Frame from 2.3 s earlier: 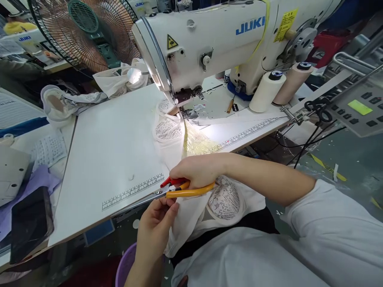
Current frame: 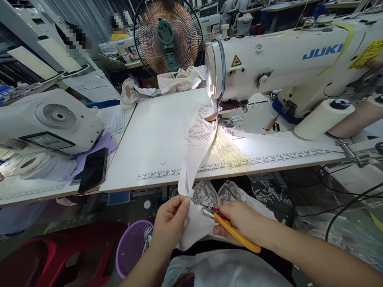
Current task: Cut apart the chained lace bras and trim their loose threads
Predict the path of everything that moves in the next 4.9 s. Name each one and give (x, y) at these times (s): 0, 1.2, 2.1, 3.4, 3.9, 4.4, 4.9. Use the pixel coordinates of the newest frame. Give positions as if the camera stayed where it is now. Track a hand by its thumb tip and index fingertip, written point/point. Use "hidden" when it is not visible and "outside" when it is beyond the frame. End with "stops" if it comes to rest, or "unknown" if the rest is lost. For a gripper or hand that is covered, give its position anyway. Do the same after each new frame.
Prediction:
red and orange handled scissors: (217, 216) hidden (290, 206) (251, 235) (250, 204) (252, 191) (249, 216)
white lace bra: (200, 217) (225, 216) (229, 214) (213, 224) (233, 231) (231, 227) (224, 226)
left hand: (192, 200)/(191, 211) (201, 207)/(203, 211) (215, 223)/(216, 229) (199, 207)/(203, 206) (228, 208)/(231, 189) (231, 202)/(233, 210) (231, 197)/(226, 206)

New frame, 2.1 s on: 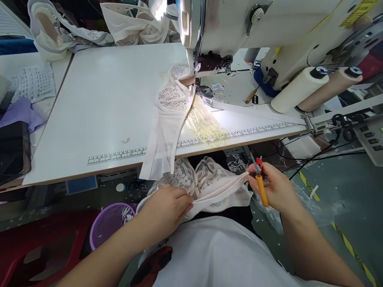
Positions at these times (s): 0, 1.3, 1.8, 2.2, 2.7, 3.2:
red and orange handled scissors: (259, 177) (224, 207) (226, 182) (229, 168) (224, 192) (223, 192)
white lace bra: (203, 191) (190, 203) (210, 208) (208, 204) (202, 205) (199, 206)
left hand: (189, 203)/(190, 208) (169, 192)/(174, 190) (202, 189)/(207, 169) (206, 182)/(207, 189) (206, 176)/(201, 186) (205, 175)/(197, 184)
right hand: (247, 180)/(249, 176) (221, 211)/(228, 211) (206, 191)/(213, 184) (208, 181)/(214, 174) (223, 216)/(227, 203) (216, 212)/(228, 205)

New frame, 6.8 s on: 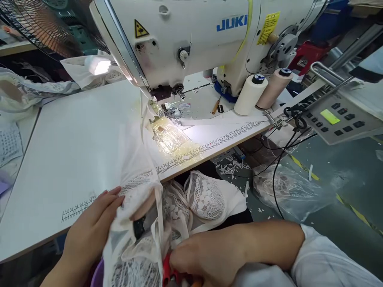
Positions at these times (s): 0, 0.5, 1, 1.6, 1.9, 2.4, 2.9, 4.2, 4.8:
red and orange handled scissors: (169, 277) (155, 242) outside (177, 215) (169, 209) (150, 202) (142, 201) (185, 217) (194, 199)
white lace bra: (136, 235) (108, 256) (109, 270) (120, 286) (135, 263) (156, 251) (174, 237) (144, 258) (146, 258)
right hand: outside (166, 236)/(159, 232) (166, 264)/(169, 272) (190, 215)/(183, 218) (181, 210)/(177, 210) (165, 207)/(169, 200) (160, 205)/(166, 199) (184, 246)/(198, 227) (184, 221)/(194, 208)

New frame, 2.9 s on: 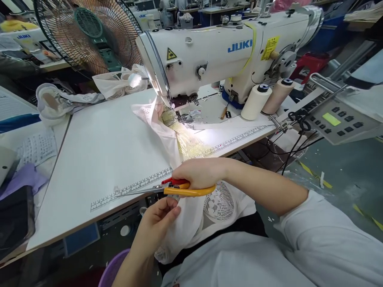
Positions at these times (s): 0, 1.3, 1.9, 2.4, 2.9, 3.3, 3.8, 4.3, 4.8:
red and orange handled scissors: (166, 188) (201, 208) (209, 191) (224, 190) (245, 174) (199, 224) (229, 221) (246, 201) (230, 181)
white lace bra: (197, 215) (183, 225) (188, 221) (195, 219) (198, 216) (189, 214) (192, 232) (208, 233) (213, 225)
left hand: (181, 207)/(177, 212) (180, 203)/(174, 213) (183, 207)/(183, 215) (179, 214)/(185, 216) (175, 219)/(182, 223) (180, 230)/(187, 231) (168, 225)/(171, 227) (202, 207)/(200, 190) (212, 197)/(210, 197)
right hand: (181, 193)/(187, 187) (201, 233)/(213, 218) (201, 209)/(210, 199) (217, 197)/(219, 193) (239, 181)/(239, 177) (208, 225)/(206, 223) (219, 237)/(225, 227) (227, 215)/(233, 206) (214, 196)/(219, 190)

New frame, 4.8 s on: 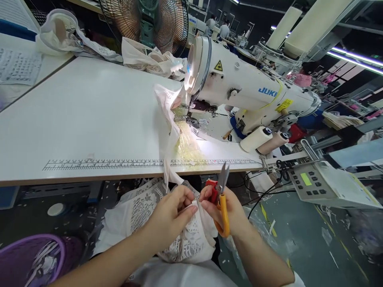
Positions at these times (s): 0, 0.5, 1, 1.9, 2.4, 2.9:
red and orange handled scissors: (220, 196) (221, 197) (212, 214) stops
white lace bra: (189, 235) (187, 232) (183, 229) (181, 231) stops
left hand: (196, 206)/(194, 205) (200, 203)/(196, 213) (199, 199)/(192, 209) (196, 201)/(187, 208) stops
right hand: (200, 205)/(206, 201) (201, 200)/(207, 198) (216, 234)/(212, 230) (213, 240)/(220, 224) (208, 236)/(219, 227) (206, 235)/(220, 225)

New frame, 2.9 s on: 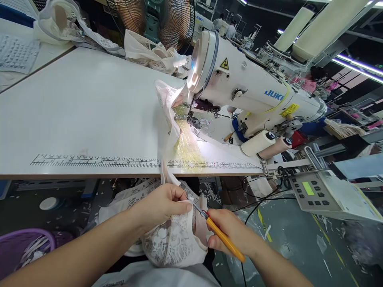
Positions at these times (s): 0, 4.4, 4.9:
red and orange handled scissors: (208, 219) (182, 180) (141, 194)
white lace bra: (168, 110) (116, 159) (122, 186)
right hand: (202, 244)/(217, 232) (170, 184)/(174, 183) (134, 209)/(151, 205)

